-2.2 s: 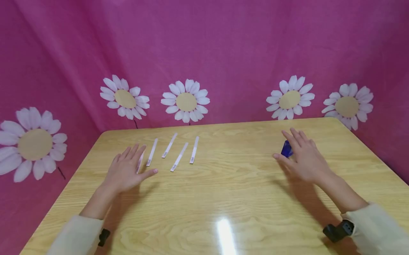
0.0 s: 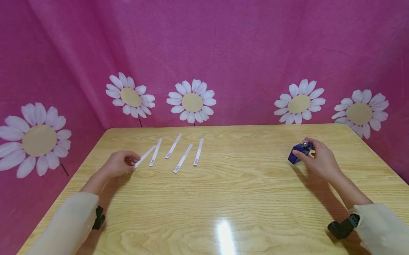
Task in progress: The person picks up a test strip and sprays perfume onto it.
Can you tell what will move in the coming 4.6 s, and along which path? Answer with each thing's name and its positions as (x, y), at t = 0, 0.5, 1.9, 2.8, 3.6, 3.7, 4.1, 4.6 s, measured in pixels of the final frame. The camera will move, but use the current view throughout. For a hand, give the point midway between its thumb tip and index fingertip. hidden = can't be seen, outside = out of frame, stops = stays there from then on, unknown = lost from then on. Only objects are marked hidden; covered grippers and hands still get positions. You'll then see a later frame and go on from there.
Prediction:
blue perfume bottle: (300, 152) (300, 152) (294, 151) (276, 156) (259, 166) (257, 166) (246, 167) (237, 170)
white paper test strip: (145, 157) (145, 157) (147, 157) (167, 158) (184, 159) (186, 159) (191, 164) (195, 166)
left hand: (144, 163) (143, 163) (149, 160) (167, 160) (182, 164) (183, 164) (189, 168) (193, 169)
right hand: (298, 144) (299, 144) (292, 143) (275, 146) (253, 156) (251, 156) (239, 158) (229, 161)

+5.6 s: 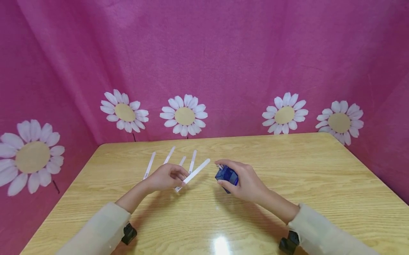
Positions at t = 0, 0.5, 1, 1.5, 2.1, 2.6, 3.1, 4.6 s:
blue perfume bottle: (227, 177) (238, 172) (255, 172) (266, 173) (266, 173) (262, 172) (263, 173) (261, 177)
white paper test strip: (193, 175) (183, 177) (165, 173) (141, 171) (133, 178) stops
white paper test strip: (150, 165) (150, 165) (150, 165) (150, 165) (150, 165) (150, 165) (150, 162) (157, 161)
left hand: (190, 179) (180, 183) (165, 179) (142, 176) (132, 176) (149, 173) (152, 173) (159, 167)
right hand: (218, 170) (231, 163) (247, 164) (258, 163) (259, 164) (255, 163) (256, 164) (255, 168)

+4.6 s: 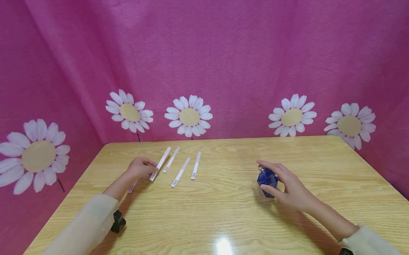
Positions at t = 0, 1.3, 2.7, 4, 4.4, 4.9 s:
blue perfume bottle: (267, 181) (260, 178) (249, 174) (238, 183) (237, 185) (241, 186)
white paper test strip: (160, 164) (175, 167) (197, 172) (203, 177) (202, 177) (187, 176)
left hand: (162, 168) (177, 170) (196, 176) (201, 180) (200, 180) (187, 179)
right hand: (260, 171) (254, 169) (242, 166) (231, 174) (229, 177) (233, 178)

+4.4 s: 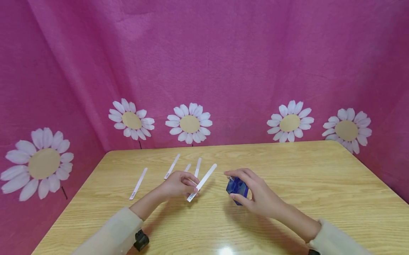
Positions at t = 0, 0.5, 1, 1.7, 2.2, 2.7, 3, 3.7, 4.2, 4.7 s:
blue perfume bottle: (237, 189) (241, 190) (243, 190) (245, 192) (245, 193) (246, 193) (246, 194) (251, 192) (252, 192) (256, 192)
white paper test strip: (202, 182) (188, 182) (168, 182) (156, 177) (152, 175) stops
left hand: (201, 185) (188, 184) (167, 186) (158, 180) (155, 175) (167, 172) (172, 172) (173, 171) stops
right hand: (229, 181) (233, 182) (235, 183) (237, 185) (236, 185) (237, 186) (237, 187) (242, 184) (243, 185) (247, 185)

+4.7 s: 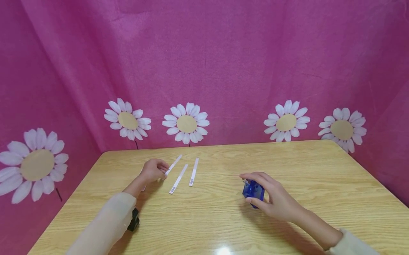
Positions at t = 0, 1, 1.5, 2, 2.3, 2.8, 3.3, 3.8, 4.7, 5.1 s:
blue perfume bottle: (253, 192) (254, 192) (253, 192) (253, 192) (252, 193) (245, 187) (238, 186) stops
white paper test strip: (173, 166) (178, 168) (178, 169) (180, 171) (188, 177) (200, 185) (204, 187) (202, 188) (193, 186) (194, 187)
left hand: (172, 171) (174, 169) (176, 173) (180, 176) (187, 182) (197, 188) (200, 190) (199, 190) (190, 189) (192, 189)
right hand: (244, 185) (245, 185) (244, 185) (244, 184) (243, 184) (237, 180) (230, 178) (230, 180) stops

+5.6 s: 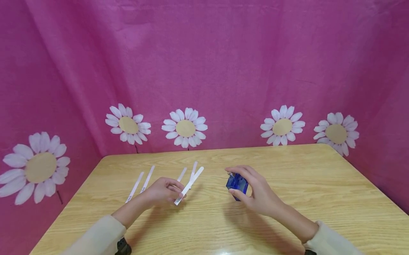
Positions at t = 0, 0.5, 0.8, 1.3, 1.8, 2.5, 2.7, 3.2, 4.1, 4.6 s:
blue perfume bottle: (236, 185) (245, 182) (249, 182) (251, 183) (248, 184) (249, 186) (248, 187) stops
white paper test strip: (189, 186) (171, 179) (168, 175) (163, 177) (161, 171) stops
white paper test strip: (181, 175) (181, 175) (181, 175) (181, 175) (181, 175) (181, 175) (171, 179) (171, 179) stops
left hand: (187, 190) (171, 185) (168, 181) (165, 180) (160, 180) (177, 187) (177, 187) (176, 186) (179, 184) (178, 180)
right hand: (230, 177) (238, 173) (241, 172) (243, 173) (241, 175) (241, 176) (241, 177) stops

